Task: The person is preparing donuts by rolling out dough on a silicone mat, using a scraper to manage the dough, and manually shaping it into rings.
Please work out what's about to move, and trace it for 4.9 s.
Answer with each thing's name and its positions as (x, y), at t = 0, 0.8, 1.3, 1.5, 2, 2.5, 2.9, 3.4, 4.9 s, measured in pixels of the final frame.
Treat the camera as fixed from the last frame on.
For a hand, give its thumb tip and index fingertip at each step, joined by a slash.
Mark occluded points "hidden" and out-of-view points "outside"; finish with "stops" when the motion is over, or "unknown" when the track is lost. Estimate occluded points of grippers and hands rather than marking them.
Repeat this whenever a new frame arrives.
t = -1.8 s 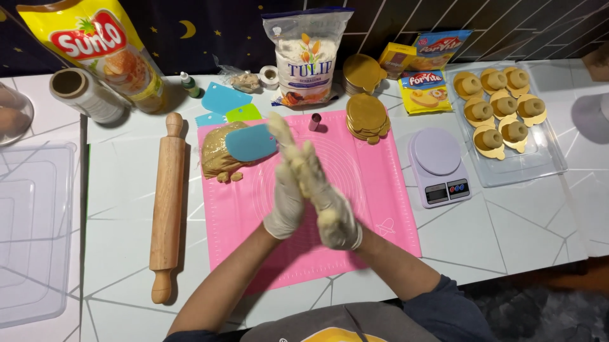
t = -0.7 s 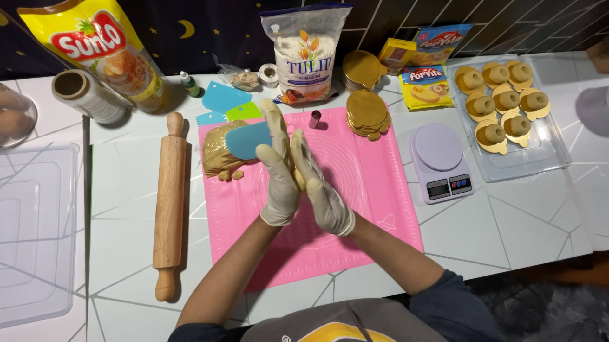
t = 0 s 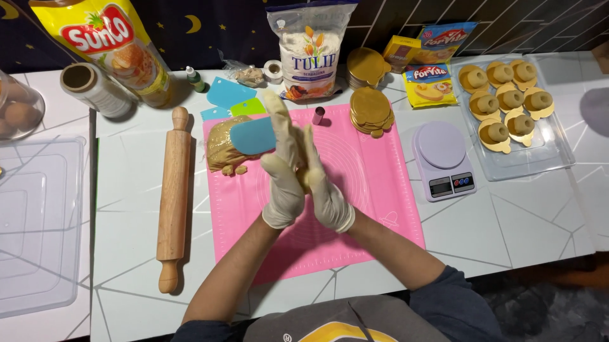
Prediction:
portion of donut dough: (304, 178) (304, 175) (328, 182) (324, 183) (315, 186) (335, 190) hidden hidden (334, 187)
left hand: (266, 160)/(273, 101) (272, 156)/(275, 109) (299, 180)/(301, 126) (303, 182)/(299, 124) (291, 167)/(293, 119) (325, 202)/(316, 145) (327, 215)/(325, 149) (299, 194)/(306, 133) (324, 214)/(321, 157)
right hand: (316, 169)/(308, 128) (315, 182)/(304, 139) (353, 168)/(334, 115) (336, 164)/(320, 120) (352, 192)/(306, 141) (354, 159)/(325, 110) (369, 162)/(340, 107) (320, 168)/(316, 133) (370, 162)/(336, 112)

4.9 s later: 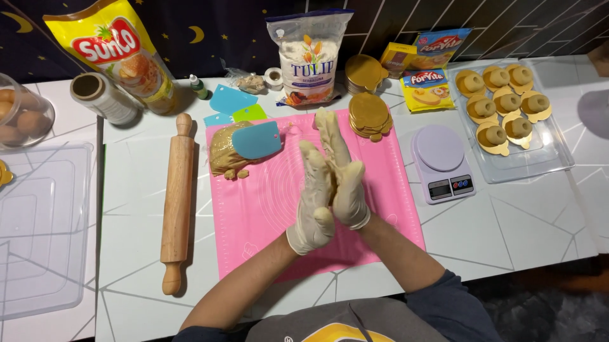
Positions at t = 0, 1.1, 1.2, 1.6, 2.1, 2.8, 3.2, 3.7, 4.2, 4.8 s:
portion of donut dough: (332, 187) (321, 182) (318, 181) (317, 183) (314, 188) (319, 185) (313, 186) stops
left hand: (322, 214)/(319, 159) (290, 154)/(297, 148) (305, 176)/(304, 170) (313, 194)/(306, 171) (308, 199)/(308, 172) (323, 204)/(323, 176) (285, 185)/(283, 162) (284, 184)/(283, 162) (290, 189)/(290, 163) (301, 196)/(302, 170)
right hand: (366, 163)/(333, 116) (312, 195)/(319, 168) (310, 194)/(315, 166) (313, 193)/(318, 170) (307, 202)/(313, 174) (336, 186)/(330, 168) (328, 203)/(314, 176) (319, 206)/(301, 182) (318, 224)/(301, 200) (330, 202)/(315, 177)

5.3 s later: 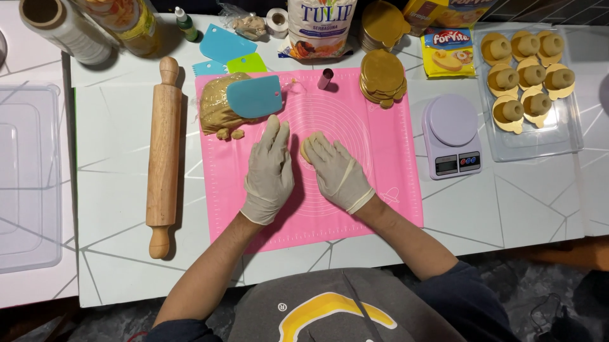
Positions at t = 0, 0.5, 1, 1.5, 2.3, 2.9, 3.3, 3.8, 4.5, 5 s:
left hand: (284, 153)/(287, 124) (306, 168)/(306, 137) (311, 169)/(306, 135) (286, 168)/(285, 129) (316, 178)/(320, 145) (286, 166)/(284, 128) (287, 167)/(288, 129) (330, 186)/(330, 151) (288, 167)/(286, 132) (289, 167)/(290, 131)
right hand: (316, 172)/(303, 146) (319, 186)/(309, 158) (321, 172)/(315, 144) (310, 176)/(305, 150) (336, 176)/(328, 155) (319, 172)/(313, 150) (308, 176)/(303, 152) (349, 151)/(340, 133) (310, 174)/(309, 147) (305, 188)/(299, 157)

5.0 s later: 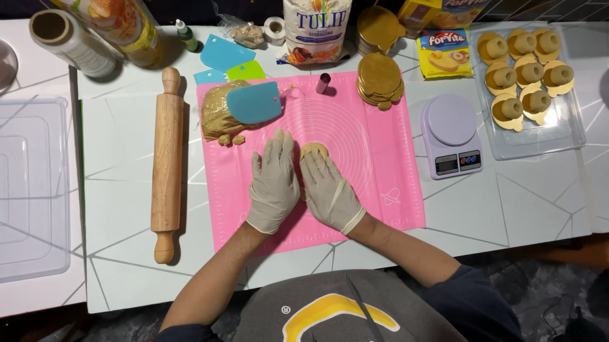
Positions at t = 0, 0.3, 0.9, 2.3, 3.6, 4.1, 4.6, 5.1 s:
left hand: (289, 170)/(288, 135) (296, 173)/(298, 139) (306, 169)/(302, 137) (304, 183)/(311, 149) (295, 176)/(282, 149) (296, 184)/(286, 145) (312, 188)/(323, 154) (304, 178)/(306, 145)
right hand: (305, 191)/(299, 160) (312, 207)/(305, 173) (322, 173)/(317, 150) (323, 182)/(320, 160) (306, 176)/(304, 150) (306, 191)/(302, 156) (336, 170)/(331, 155) (313, 186)/(317, 153)

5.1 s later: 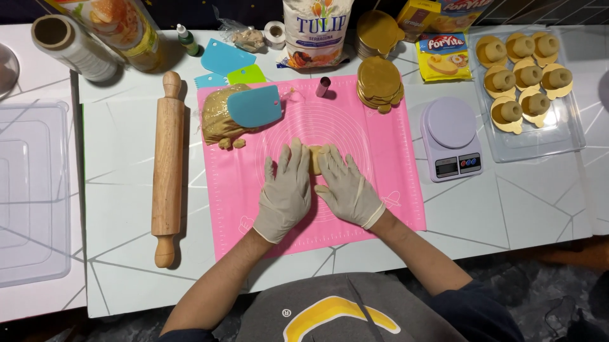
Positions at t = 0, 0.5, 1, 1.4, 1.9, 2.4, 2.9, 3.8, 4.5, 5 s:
small metal tube cutter: (323, 86) (323, 86) (323, 86) (323, 86) (323, 86) (323, 86) (325, 87) (315, 157) stops
left hand: (305, 181)/(307, 148) (294, 177)/(290, 142) (290, 176)/(287, 140) (304, 179)/(305, 146) (300, 185)/(305, 152) (310, 191)/(317, 155) (318, 185)/(317, 148) (287, 167)/(287, 135) (288, 169)/(289, 136) (290, 172)/(290, 137)
right hand: (314, 189)/(318, 156) (312, 178)/(310, 148) (304, 189)/(302, 159) (316, 197)/(308, 173) (319, 182)/(318, 153) (336, 157)/(326, 148) (321, 99)/(326, 84) (319, 169)/(314, 153) (321, 168)/(320, 159) (319, 173)/(320, 156)

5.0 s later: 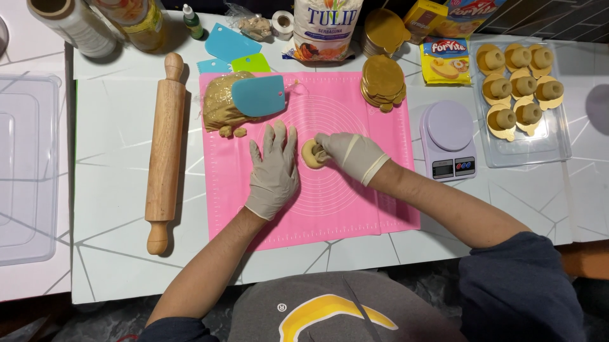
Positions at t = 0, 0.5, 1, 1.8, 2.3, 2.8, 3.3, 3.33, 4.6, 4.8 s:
small metal tube cutter: (319, 152) (316, 151) (316, 151) (325, 144) (318, 154) (319, 161) (335, 118) (333, 112) (332, 82) (332, 82)
small dough plug: hidden hidden hidden hidden hidden hidden (273, 135) (273, 135) (245, 132) (245, 132)
left hand: (291, 164)/(295, 128) (293, 164)/(297, 129) (293, 165)/(298, 129) (318, 161)/(318, 129) (318, 161)/(310, 134) (326, 166)/(319, 148) (290, 138)/(283, 118) (286, 135)/(277, 116) (298, 147)/(297, 142) (301, 147)/(301, 127)
right hand: (321, 167)/(323, 150) (318, 170)/(316, 161) (317, 167)/(315, 156) (311, 152)/(317, 152) (318, 153)/(314, 140) (296, 164)/(299, 149) (341, 116)/(332, 127) (341, 110)/(335, 119) (317, 150)/(317, 148) (316, 159)/(313, 147)

